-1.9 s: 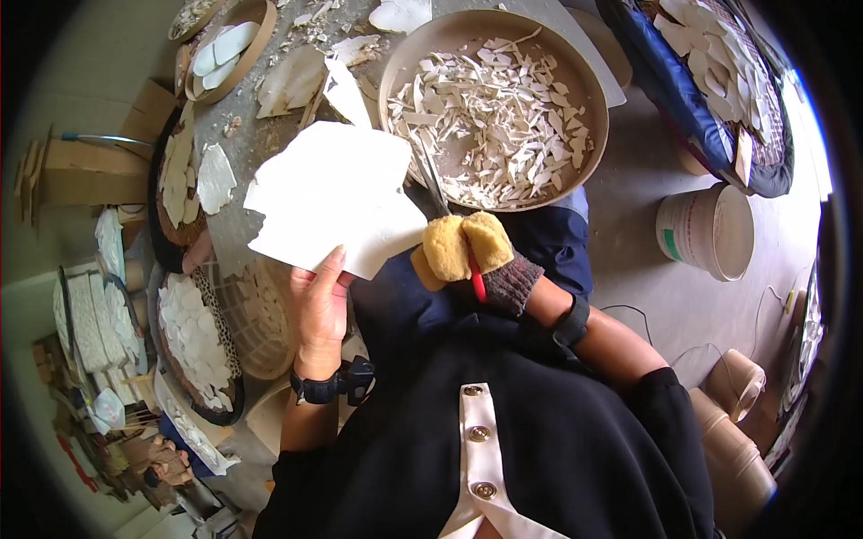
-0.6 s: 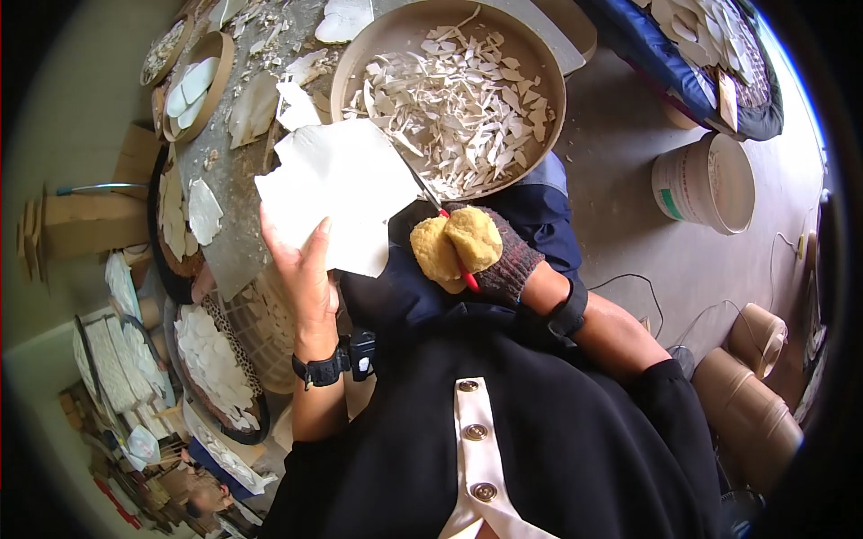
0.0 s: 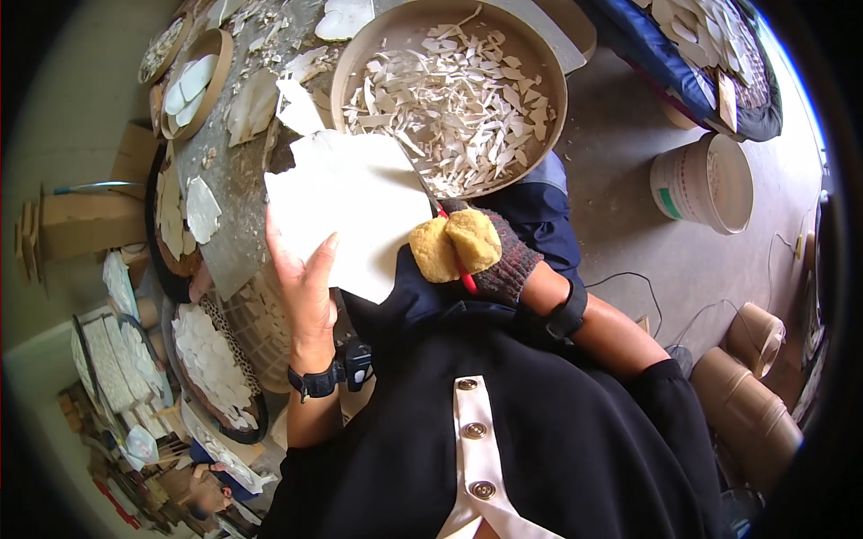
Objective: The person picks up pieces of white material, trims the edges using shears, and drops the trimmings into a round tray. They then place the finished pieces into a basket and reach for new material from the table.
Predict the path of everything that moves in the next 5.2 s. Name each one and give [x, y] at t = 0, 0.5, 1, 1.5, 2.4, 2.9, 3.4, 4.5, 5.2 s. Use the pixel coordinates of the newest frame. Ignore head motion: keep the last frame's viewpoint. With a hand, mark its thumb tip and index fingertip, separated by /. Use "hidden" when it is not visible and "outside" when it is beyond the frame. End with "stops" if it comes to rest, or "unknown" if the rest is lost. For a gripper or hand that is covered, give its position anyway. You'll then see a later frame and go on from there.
shears with yellow padded red handles: [442, 214] [442, 214] [440, 218] [441, 221] [433, 239] [458, 219] [467, 200] [458, 203] [458, 206]
large white slice: [347, 212] [347, 215] [332, 190] [331, 191] [286, 199] [327, 167] [298, 139] [364, 199] [331, 193]
left hand: [332, 238]/[282, 199] [332, 241]/[280, 192] [311, 231]/[278, 203] [305, 231]/[265, 192] [240, 230]/[257, 237] [274, 198]/[284, 206] [257, 200]/[245, 179] [376, 258]/[354, 232] [329, 246]/[311, 215]
right hand: [437, 264]/[431, 243] [436, 258]/[425, 240] [434, 252]/[425, 242] [437, 256]/[434, 248] [471, 236]/[442, 241] [489, 230]/[461, 231] [473, 229]/[455, 230] [445, 250]/[439, 226] [480, 213]/[451, 217]

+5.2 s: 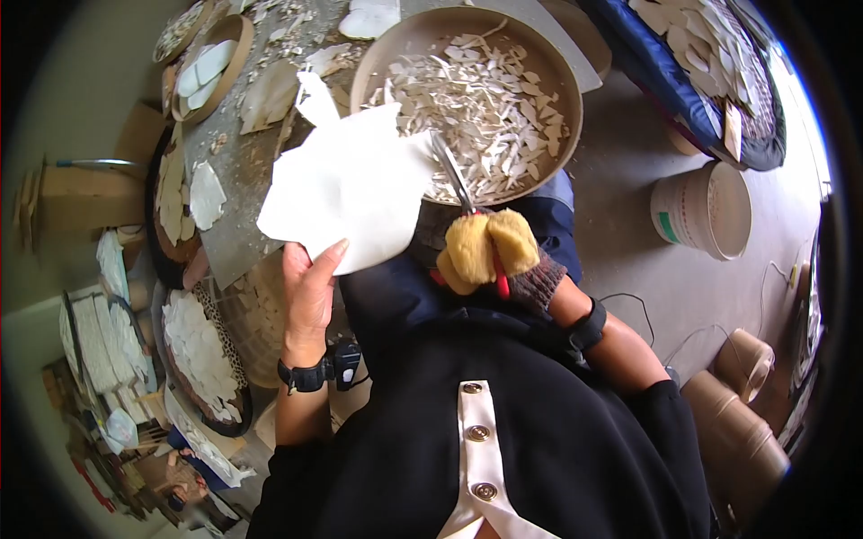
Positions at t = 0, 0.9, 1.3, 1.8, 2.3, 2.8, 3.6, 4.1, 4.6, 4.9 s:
shears with yellow padded red handles: [473, 213] [473, 233] [479, 237] [479, 230] [481, 243] [436, 213] [448, 235] [443, 243] [443, 243] [451, 227]
large white slice: [348, 189] [337, 169] [338, 173] [317, 218] [308, 229] [314, 215] [116, 232] hidden hidden hidden
small two-lobed white slice: [317, 100] [317, 100] [317, 100] [317, 100] [317, 100] [317, 100] [317, 100] [309, 102] [293, 161] [320, 169]
left hand: [342, 242]/[325, 209] [291, 203]/[278, 170] [289, 205]/[285, 171] [253, 216]/[253, 238] [259, 220]/[254, 227] [264, 235]/[254, 205] [144, 257]/[143, 246] [324, 131]/[316, 142] [267, 163]/[273, 149] [302, 170]/[302, 144]
right hand: [493, 222]/[465, 222] [494, 247]/[467, 241] [486, 274]/[471, 250] [517, 232]/[488, 233] [504, 253]/[479, 251] [448, 245]/[429, 234] [455, 278]/[448, 258] [451, 265]/[443, 260] [448, 274]/[443, 261] [460, 261]/[445, 249]

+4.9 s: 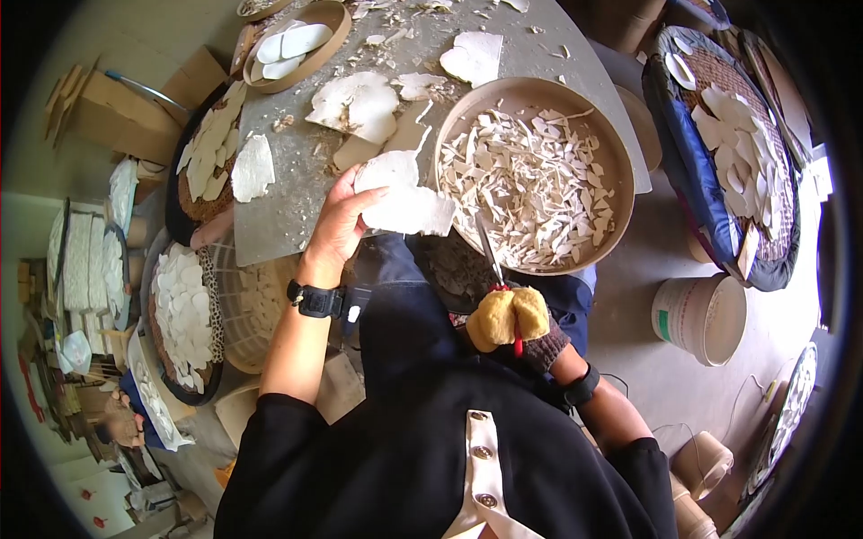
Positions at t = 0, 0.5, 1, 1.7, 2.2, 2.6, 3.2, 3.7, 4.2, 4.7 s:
shears with yellow padded red handles: [500, 286] [467, 273] [430, 264] [463, 256] [471, 264] [468, 269] [456, 265] [449, 266] [451, 275] [450, 275]
small two-lobed white slice: [402, 195] [399, 230] [361, 260] [336, 269] [339, 269] [371, 243] [399, 235] [394, 236] [390, 240] [393, 246]
left hand: [386, 190]/[389, 164] [388, 220]/[394, 185] [375, 249]/[378, 210] [341, 278]/[329, 253] [345, 277]/[331, 251] [375, 262]/[358, 236] [400, 251]/[364, 218] [395, 248]/[371, 211] [391, 254]/[376, 215] [391, 261]/[378, 219]
right hand: [499, 317]/[489, 303] [460, 317]/[454, 300] [462, 274]/[441, 275] [473, 268]/[451, 279] [489, 280]/[469, 283] [476, 280]/[460, 283] [444, 285]/[431, 280] [439, 296]/[420, 281] [437, 302]/[430, 298] [441, 297]/[429, 297]

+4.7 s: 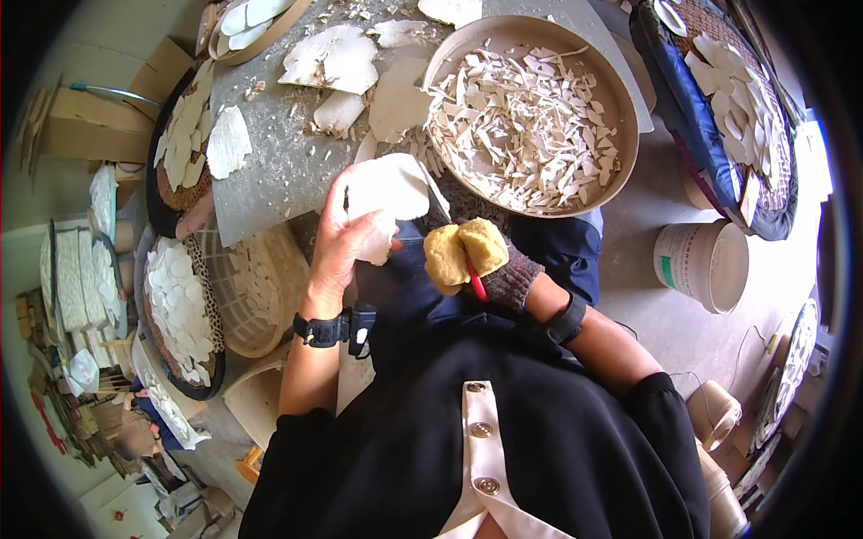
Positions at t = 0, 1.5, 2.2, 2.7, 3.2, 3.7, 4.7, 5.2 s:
shears with yellow padded red handles: [452, 225] [484, 216] [506, 221] [498, 226] [500, 220] [501, 220] [492, 221] [481, 244]
small two-lobed white slice: [387, 197] [418, 176] [440, 175] [437, 163] [456, 173] [460, 196] [416, 164] [411, 164]
left hand: [386, 214]/[367, 170] [393, 175]/[367, 146] [437, 175]/[402, 133] [431, 174]/[401, 134] [448, 178]/[427, 136] [455, 205]/[442, 161] [404, 163]/[377, 133] [405, 156]/[390, 122]
right hand: [445, 250]/[431, 251] [476, 244]/[464, 244] [496, 248]/[486, 247] [489, 251]/[476, 251] [490, 246]/[476, 241] [489, 250]/[481, 245] [481, 257]/[470, 246] [487, 258]/[473, 257]

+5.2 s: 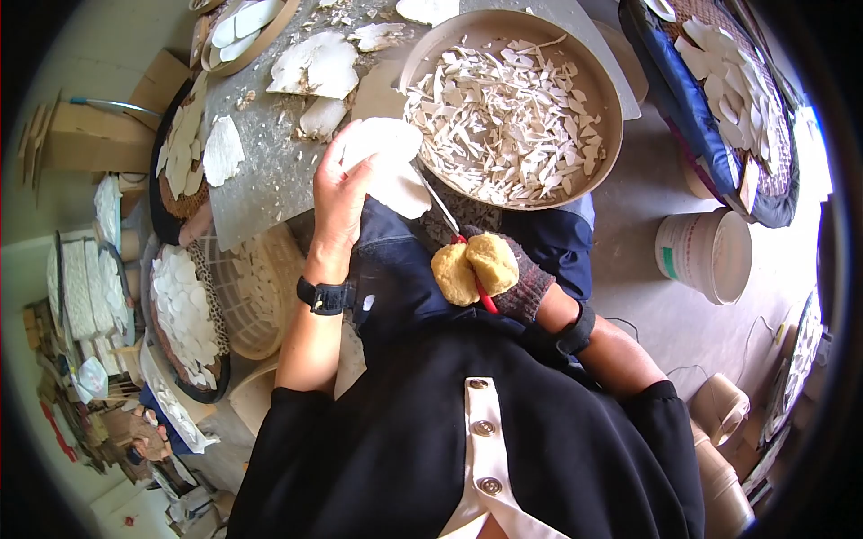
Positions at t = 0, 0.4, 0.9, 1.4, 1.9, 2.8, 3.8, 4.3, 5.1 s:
shears with yellow padded red handles: [460, 239] [457, 242] [455, 295] [462, 287] [453, 278] [487, 213] [455, 211] [428, 203] [395, 192]
small two-lobed white slice: [386, 163] [316, 202] hidden hidden hidden hidden hidden hidden hidden
curved ragged white slice: [378, 93] [378, 93] [378, 93] [378, 93] [338, 82] [371, 155] [374, 174] [343, 174] [324, 192]
left hand: [378, 156]/[364, 124] [288, 200]/[274, 172] [409, 132]/[409, 132] [412, 162]/[414, 154] [325, 108]/[326, 100] [327, 175]/[336, 160] [364, 207]/[325, 179] [346, 204]/[314, 174] [318, 214]/[297, 180]
right hand: [466, 252]/[453, 252] [457, 274]/[451, 268] [448, 317]/[438, 294] [454, 311]/[444, 292] [447, 306]/[434, 279] [509, 219]/[487, 218] [447, 235]/[442, 228] [416, 243]/[412, 228] [391, 227]/[391, 213]

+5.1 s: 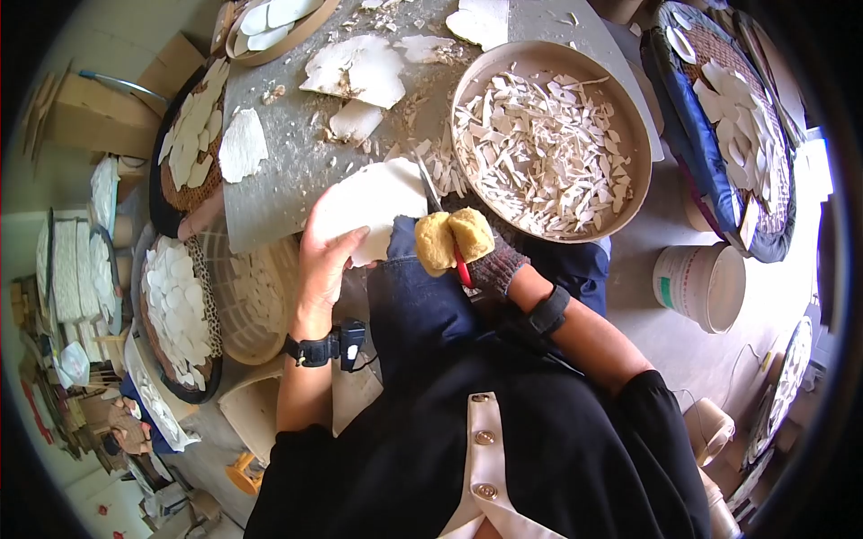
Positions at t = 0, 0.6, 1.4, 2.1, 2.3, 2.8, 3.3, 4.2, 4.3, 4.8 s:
shears with yellow padded red handles: [440, 213] [450, 236] [470, 241] [473, 235] [475, 234] [468, 226] [462, 228] [474, 231] [477, 231] [496, 237]
curved ragged white slice: [367, 205] [372, 196] [391, 192] [416, 196] [414, 195] [415, 201] [400, 196] [421, 210] [423, 210] [443, 222]
left hand: [364, 229]/[339, 189] [364, 206]/[323, 186] [380, 202]/[341, 173] [406, 205]/[361, 178] [405, 203]/[361, 176] [399, 207]/[354, 171] [394, 205]/[350, 176] [413, 212]/[383, 170] [413, 212]/[385, 170] [416, 232]/[394, 172]
right hand: [432, 248]/[434, 234] [446, 267]/[442, 259] [460, 270]/[455, 264] [465, 262]/[453, 254] [466, 268]/[462, 260] [457, 261]/[453, 247] [455, 259]/[447, 254] [467, 255]/[452, 256] [469, 259]/[457, 258] [487, 266]/[473, 256]

